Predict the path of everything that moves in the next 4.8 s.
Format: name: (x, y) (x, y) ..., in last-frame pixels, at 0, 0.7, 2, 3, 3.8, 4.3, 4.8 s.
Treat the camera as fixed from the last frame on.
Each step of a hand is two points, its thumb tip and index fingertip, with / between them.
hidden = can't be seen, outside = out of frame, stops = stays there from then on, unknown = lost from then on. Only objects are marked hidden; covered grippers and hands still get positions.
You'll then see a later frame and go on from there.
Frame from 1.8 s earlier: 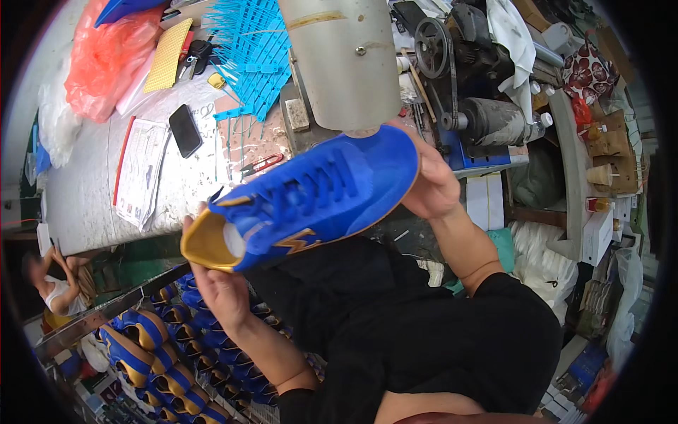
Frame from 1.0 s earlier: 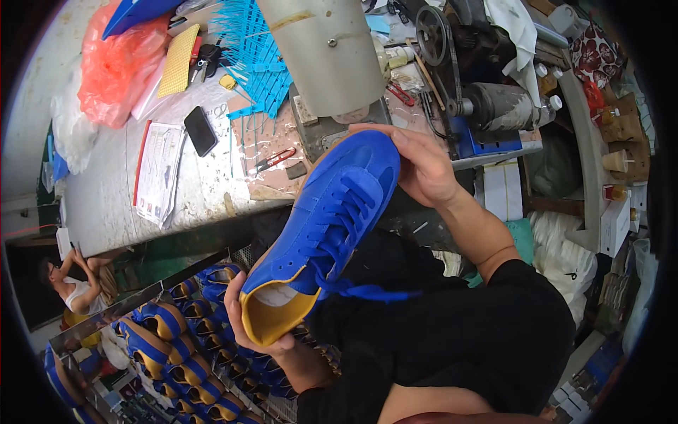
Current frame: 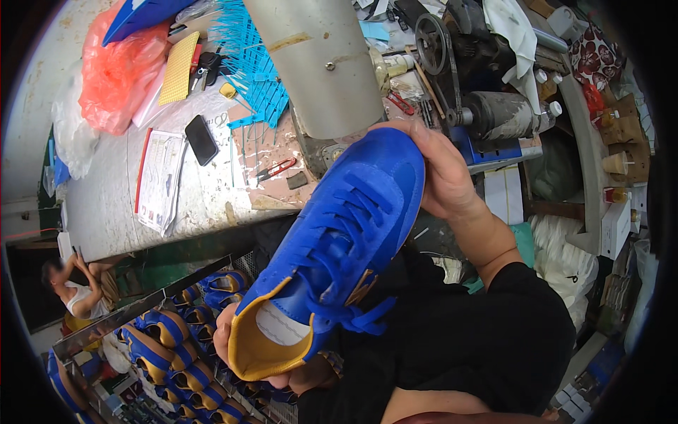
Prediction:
blue and gold sneaker: (331, 246) (354, 205) (340, 185) (307, 285) (303, 285) (295, 238) (333, 175)
small gray cleaning block: (297, 180) (297, 180) hidden (298, 269) (317, 284) hidden hidden
left hand: (279, 386)/(210, 321) (318, 293)/(270, 247) (235, 201)/(223, 168) (308, 295)/(305, 296) (297, 293)/(296, 295) (266, 269)/(269, 269) (273, 204)/(277, 195)
right hand: (420, 119)/(367, 134) (462, 135)/(422, 114) (439, 182)/(430, 139) (311, 265)/(306, 258) (338, 282)/(338, 278) (390, 238)/(371, 216) (463, 173)/(425, 160)

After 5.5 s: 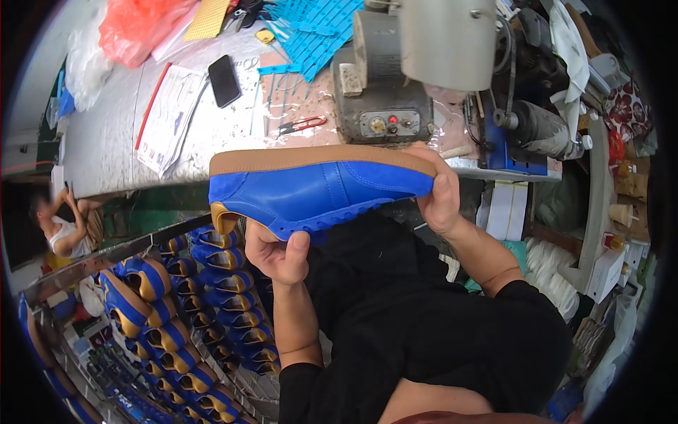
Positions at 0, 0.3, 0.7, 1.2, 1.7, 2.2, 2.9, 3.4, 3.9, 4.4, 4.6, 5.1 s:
blue and gold sneaker: (318, 189) (321, 204) (366, 200) (382, 205) (359, 205) (328, 266) hidden hidden hidden hidden hidden hidden
left hand: (299, 233)/(287, 240) (324, 250)/(303, 256) (336, 261)/(327, 253) (323, 231)/(314, 187) (297, 212)/(282, 180) (300, 364)/(276, 345) unknown
right hand: (445, 177)/(400, 152) (397, 251)/(379, 187) (434, 223)/(404, 191) (439, 207)/(393, 192) (422, 181)/(386, 208) (334, 193)/(321, 233) (289, 211)/(293, 232) (289, 205)/(291, 229) (287, 215)/(289, 235) (295, 217)/(296, 233) (295, 228)/(296, 240) (299, 209)/(291, 215)

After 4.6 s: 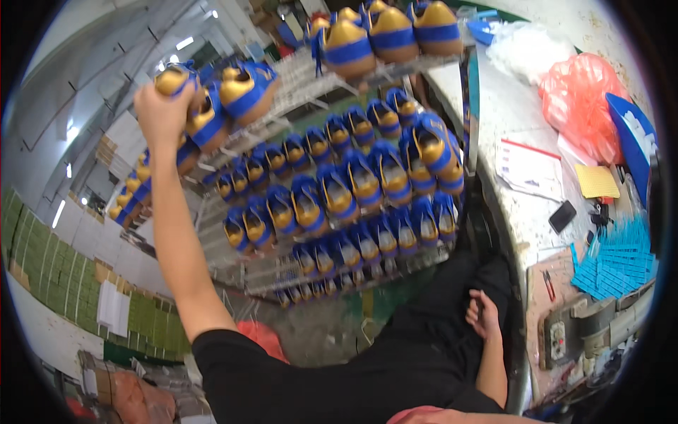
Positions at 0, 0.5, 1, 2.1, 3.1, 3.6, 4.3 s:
blue and gold sneaker: (176, 83) (459, 197) (531, 332) (554, 347) (545, 344) (522, 358) (581, 359)
left hand: (189, 83)/(163, 84) (410, 262)/(415, 231) (491, 315)/(504, 300) (519, 321)/(537, 288) (510, 321)/(530, 304) (499, 345)/(508, 339) (580, 339)/(572, 344)
right hand: (483, 292)/(472, 294) (519, 297)/(508, 291) (547, 362)/(564, 343) (543, 393)/(570, 372) (539, 383)/(556, 367) (538, 373)/(527, 370) (570, 392)/(558, 387)

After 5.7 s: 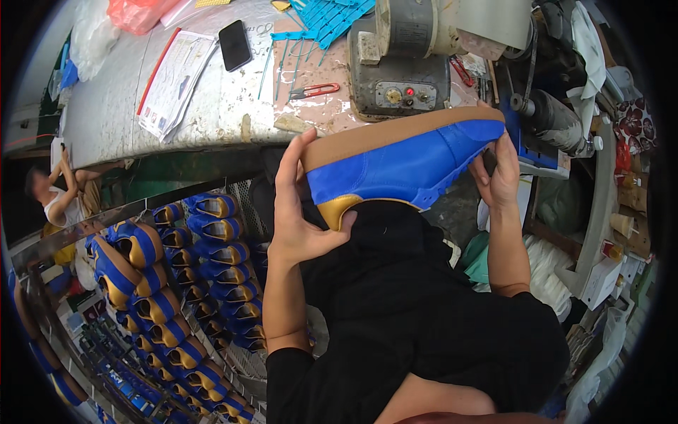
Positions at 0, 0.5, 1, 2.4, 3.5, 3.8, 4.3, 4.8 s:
blue and gold sneaker: (400, 164) (367, 178) (224, 387) hidden hidden hidden hidden hidden
blue and gold sneaker: hidden hidden outside outside (323, 241) (393, 186) (486, 133) (516, 106)
left hand: (354, 217)/(295, 136) (304, 197)/(297, 177) (281, 350)/(230, 316) (99, 416)/outside (345, 297)/(313, 287) (341, 260)/(301, 188) (383, 221)/(350, 128) (388, 135)/(373, 77)
right hand: (505, 131)/(478, 107) (454, 145)/(436, 162) (340, 145)/(318, 168) (314, 185)/(316, 195) (388, 183)/(361, 164) (490, 157)/(458, 134) (568, 136)/(530, 88) (577, 128)/(548, 100)

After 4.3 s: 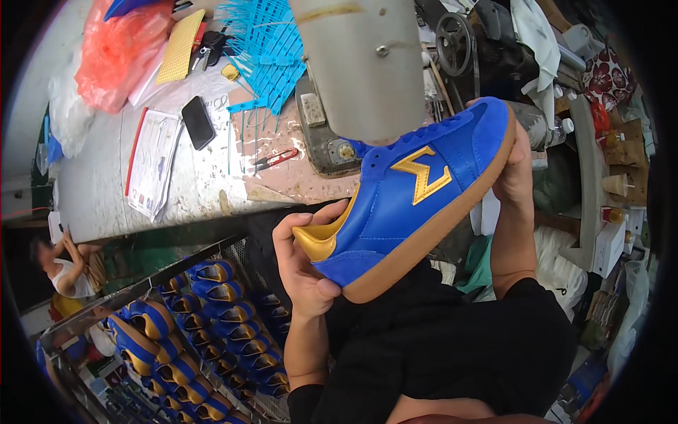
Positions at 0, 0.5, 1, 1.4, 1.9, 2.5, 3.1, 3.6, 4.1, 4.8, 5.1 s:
blue and gold sneaker: (411, 199) (434, 169) (381, 195) (396, 197) (369, 199) (424, 174) (404, 173) (321, 307) (338, 301) (339, 294) (334, 296)
small gray cleaning block: hidden hidden hidden hidden hidden hidden hidden hidden (370, 279) (349, 305) (350, 306)
left hand: (333, 293)/(300, 208) (312, 233)/(310, 155) (253, 232)/(254, 168) (259, 235)/(264, 163) (239, 254)/(234, 188) (315, 190)/(307, 134) (291, 199)/(295, 144) (324, 324)/(321, 330) (323, 314)/(332, 317) (329, 318)/(331, 324) (327, 316)/(330, 323)
right hand: (516, 157)/(476, 105) (529, 139)/(498, 111) (502, 176)/(463, 138) (523, 185)/(479, 143) (499, 180)/(459, 122) (549, 180)/(513, 133) (526, 164)/(490, 129) (373, 274)/(354, 242) (374, 284)/(360, 252) (363, 304)/(343, 301) (360, 305)/(341, 302)

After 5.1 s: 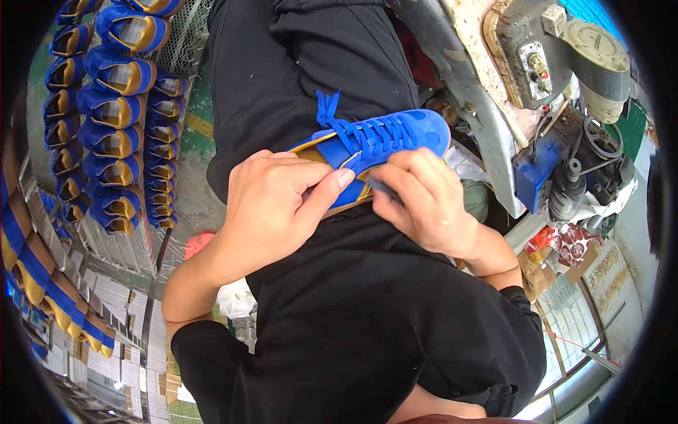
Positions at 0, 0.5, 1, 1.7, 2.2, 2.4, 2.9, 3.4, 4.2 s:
blue and gold sneaker: (371, 152) (372, 159) (374, 153) (475, 132) (484, 131) (499, 139) (619, 150) (617, 129) (613, 127)
small gray cleaning block: (381, 187) (403, 197) (493, 126) hidden hidden hidden hidden hidden hidden
left hand: (343, 177)/(322, 188) (340, 176)/(322, 187) (325, 172)/(315, 181) (395, 142)/(383, 109) (401, 254)/(462, 195) (411, 225)/(414, 26) unknown
right hand: (388, 193)/(386, 174) (392, 192)/(397, 179) (489, 127)/(496, 122) (553, 149)/(510, 93) (552, 158)/(522, 103) (563, 166)/(538, 111) (612, 177)/(611, 146) (614, 172)/(618, 134) (617, 181)/(617, 144)

